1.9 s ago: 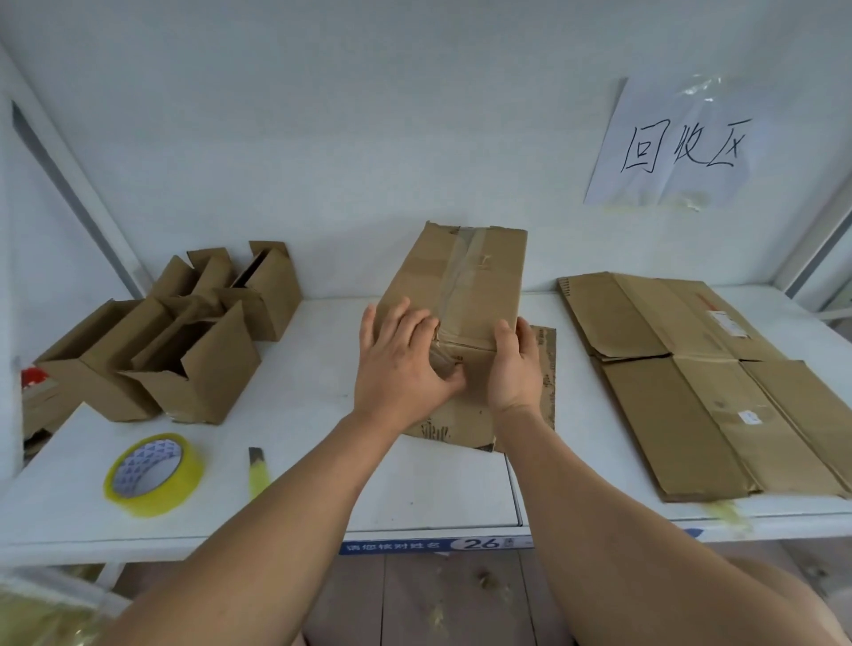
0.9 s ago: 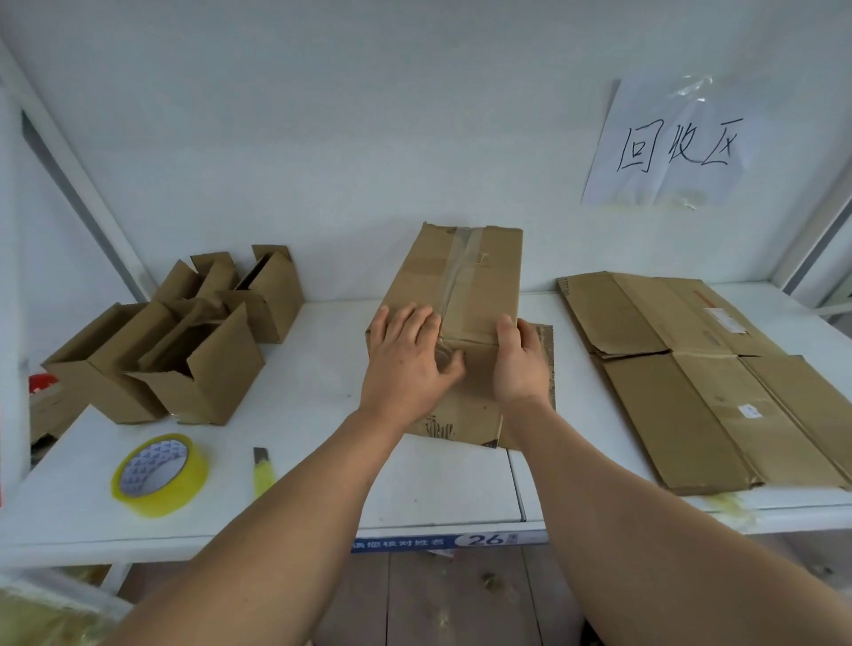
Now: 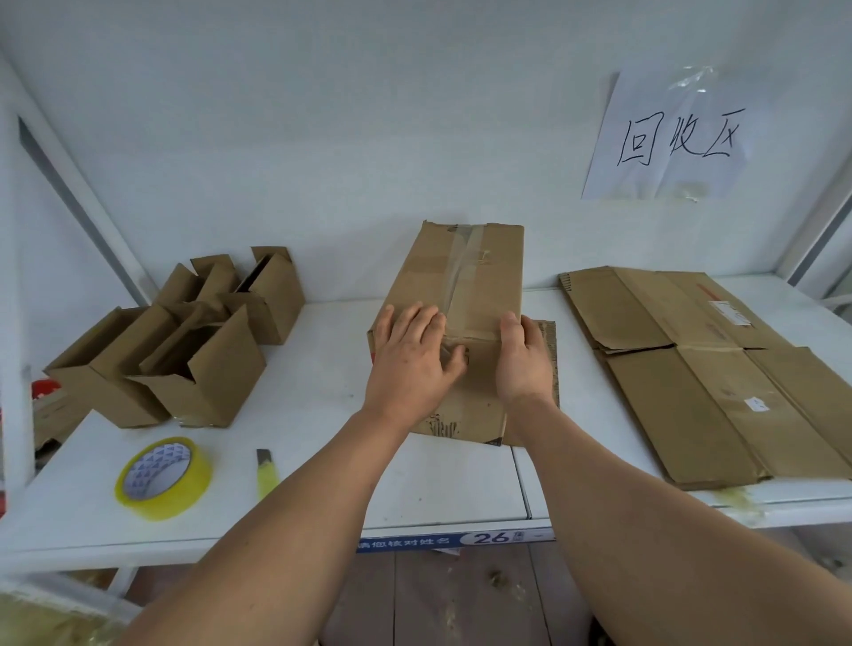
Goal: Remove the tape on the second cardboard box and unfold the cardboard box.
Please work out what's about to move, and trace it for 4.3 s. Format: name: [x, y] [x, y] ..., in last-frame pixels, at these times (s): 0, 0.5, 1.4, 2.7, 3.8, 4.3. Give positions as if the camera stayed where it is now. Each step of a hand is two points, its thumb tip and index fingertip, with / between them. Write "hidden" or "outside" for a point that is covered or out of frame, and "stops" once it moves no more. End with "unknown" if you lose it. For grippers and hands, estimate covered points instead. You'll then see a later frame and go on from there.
left hand: [456, 346]/[433, 326] [419, 349]/[404, 317] [407, 313]/[425, 308] stops
right hand: [512, 313]/[511, 311] [507, 310]/[521, 297] [449, 355]/[476, 323] [438, 347]/[476, 326] [441, 347]/[475, 331] [430, 349]/[474, 329]

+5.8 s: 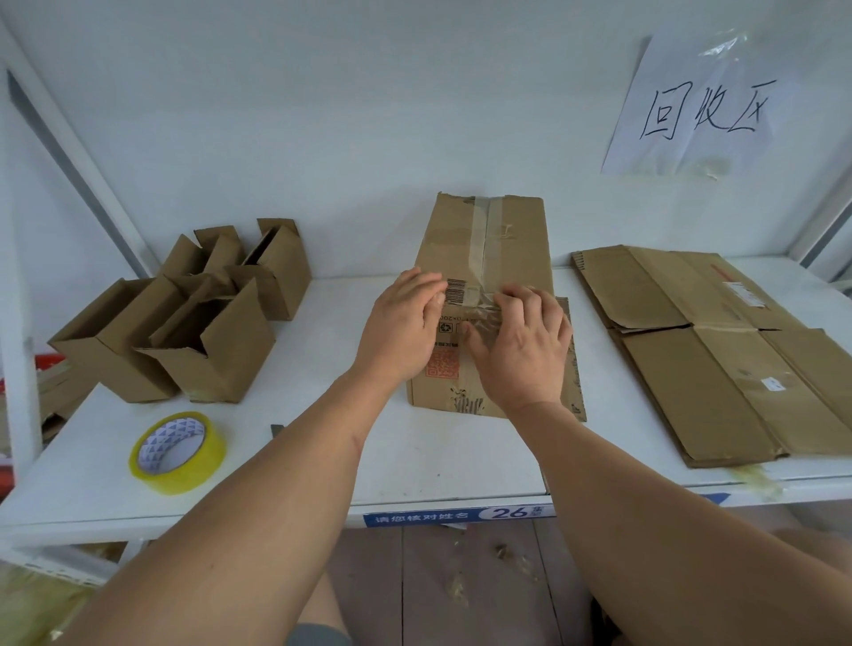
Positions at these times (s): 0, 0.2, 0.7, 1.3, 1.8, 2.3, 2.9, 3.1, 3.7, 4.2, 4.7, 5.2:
left hand: [437, 299]/[443, 284] [446, 323]/[443, 296] [463, 330]/[445, 297] [469, 330]/[449, 295] [473, 325]/[447, 299] [449, 299]/[450, 299] [443, 300]/[448, 294] [444, 301]/[447, 294] [454, 313]/[444, 293] [467, 326]/[446, 297] [479, 310]/[447, 301] [468, 318]/[446, 297]
right hand: [470, 326]/[500, 305] [479, 330]/[501, 299] [487, 333]/[501, 295] [508, 338]/[522, 293] [506, 337]/[521, 294] [469, 327]/[517, 298] [483, 325]/[519, 305] [474, 328]/[517, 305] [484, 325]/[512, 309] [485, 332]/[513, 299] [475, 322]/[514, 301] [485, 320]/[515, 305]

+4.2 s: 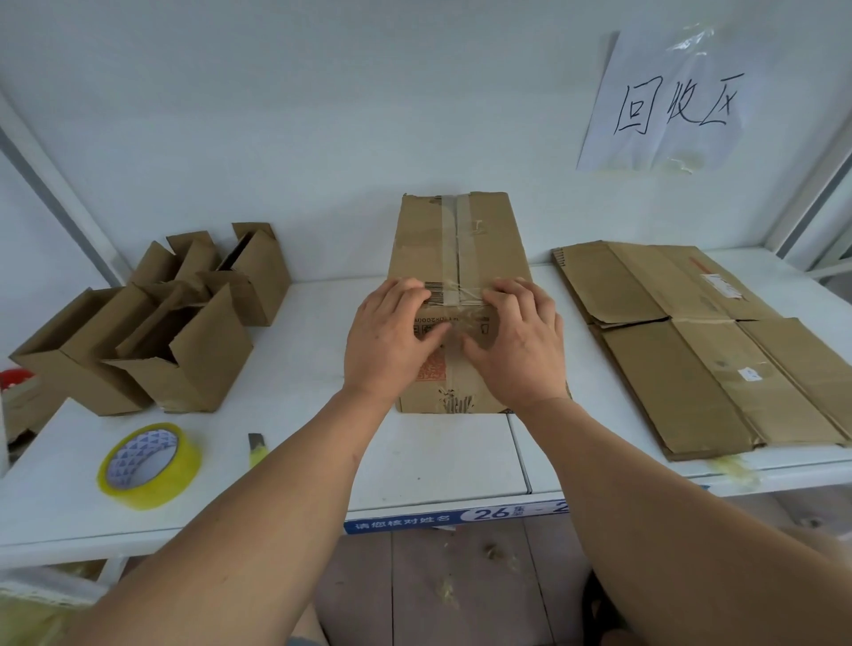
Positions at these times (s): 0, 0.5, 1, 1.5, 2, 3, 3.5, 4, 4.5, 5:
left hand: [442, 326]/[420, 297] [452, 310]/[420, 301] [441, 318]/[420, 298] [452, 310]/[415, 304] [455, 307]/[425, 296] [464, 299]/[432, 303] [456, 307]/[437, 301] [442, 298]/[462, 282] [422, 300]/[441, 290] [428, 300]/[431, 294]
right hand: [460, 331]/[488, 297] [448, 322]/[488, 299] [459, 319]/[490, 304] [454, 325]/[489, 299] [464, 319]/[491, 299] [468, 314]/[489, 316] [475, 311]/[482, 325] [476, 318]/[482, 294] [452, 279]/[449, 292] [436, 314]/[434, 301]

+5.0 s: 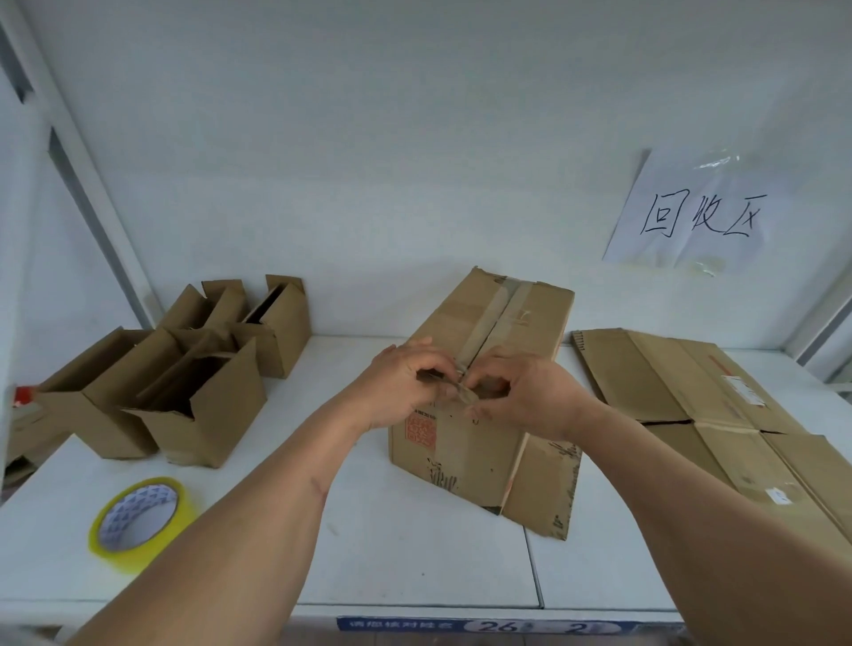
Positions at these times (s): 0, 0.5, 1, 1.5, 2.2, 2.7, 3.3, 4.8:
cardboard box with red print: [486, 393] [494, 391] [496, 390] [503, 398] [498, 415] [501, 418] [501, 421] [519, 428]
strip of clear packing tape: [490, 336] [496, 330] [501, 333] [503, 335] [486, 343] [502, 335] [532, 330] [544, 348]
left hand: [455, 387]/[459, 382] [474, 379]/[473, 362] [479, 408]/[487, 379] [467, 405]/[495, 385] [455, 381]/[428, 393] [446, 382]/[449, 373] [458, 355]/[448, 332] [510, 357]/[491, 330]
right hand: [463, 405]/[463, 391] [492, 345]/[490, 356] [488, 354]/[488, 363] [498, 343]/[497, 350] [464, 383]/[450, 380] [493, 348]/[491, 354] [486, 354]/[487, 354] [527, 348]/[537, 351]

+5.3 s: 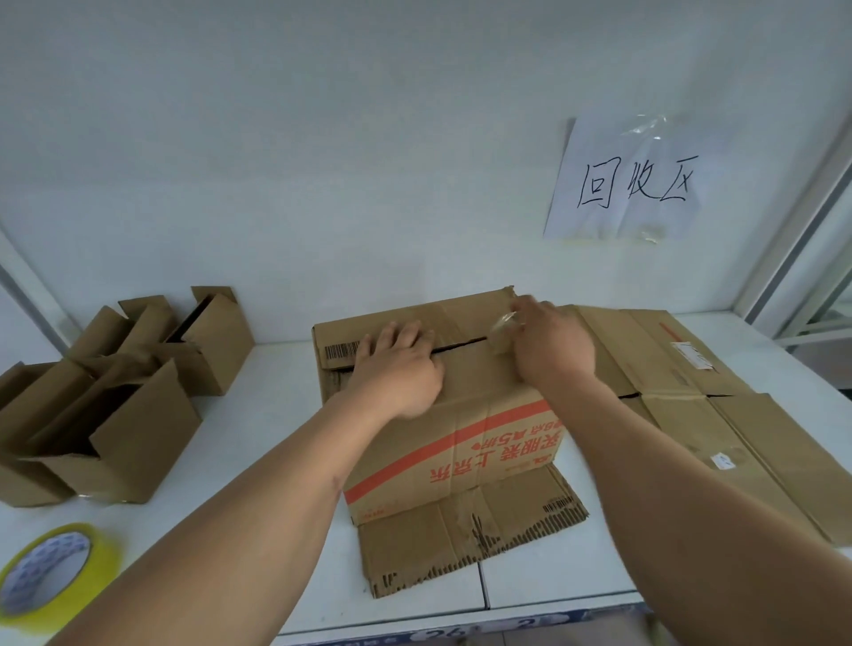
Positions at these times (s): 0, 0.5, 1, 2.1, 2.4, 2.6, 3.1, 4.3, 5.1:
cardboard box with red print: [453, 426] [446, 429] [438, 434] [429, 438] [431, 447] [423, 451] [422, 455] [376, 419] [406, 421]
strip of clear packing tape: [506, 328] [539, 323] [569, 347] [616, 415] [632, 517] [618, 551] [606, 556] hidden hidden
left hand: [437, 350]/[428, 324] [492, 380]/[451, 334] [479, 396]/[461, 359] [553, 423]/[512, 356] [558, 428]/[513, 358] [559, 431]/[513, 358] [561, 412]/[502, 350] [388, 332]/[328, 329] [326, 379]/[317, 411]
right hand: [528, 322]/[520, 313] [575, 319]/[563, 314] [582, 347]/[575, 333] [635, 401]/[628, 407] [629, 510]/[617, 515] [605, 557]/[601, 554] [596, 563]/[600, 556] [431, 339]/[420, 346] [317, 437]/[353, 389]

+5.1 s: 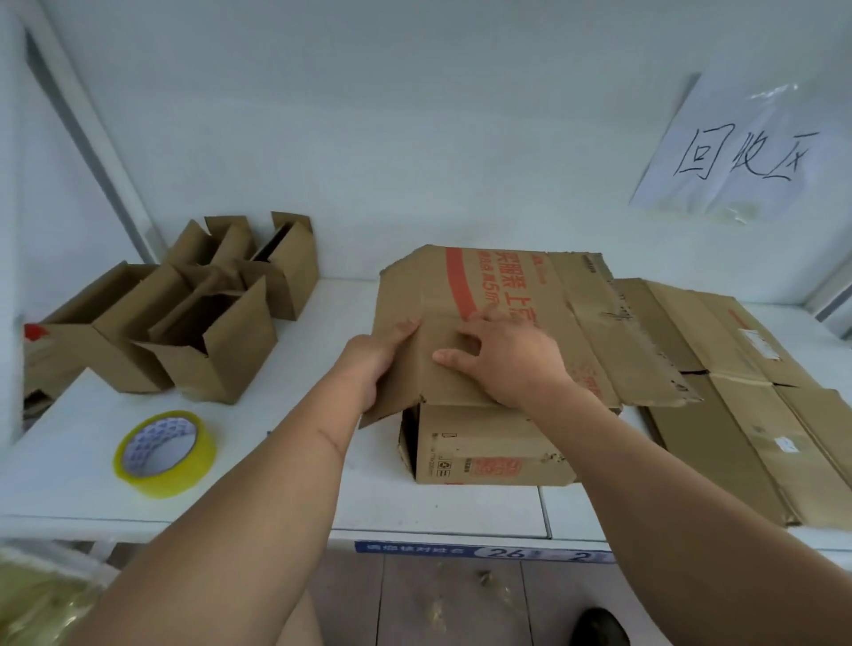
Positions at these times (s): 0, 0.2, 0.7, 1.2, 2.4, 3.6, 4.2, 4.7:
cardboard box with red print: [499, 360] [492, 357] [507, 362] [502, 368] [489, 337] [471, 332] [459, 415] [466, 422]
left hand: [427, 310]/[403, 342] [408, 314]/[387, 330] [376, 308]/[437, 326] [353, 360]/[417, 405] [457, 273]/[405, 278] [410, 258]/[355, 257] [423, 317]/[365, 312] [443, 309]/[409, 320]
right hand: [426, 360]/[448, 324] [390, 407]/[436, 338] [442, 336]/[445, 355] [421, 372]/[439, 342] [515, 321]/[517, 292] [466, 312]/[483, 317] [479, 342]/[494, 335] [494, 381]/[522, 367]

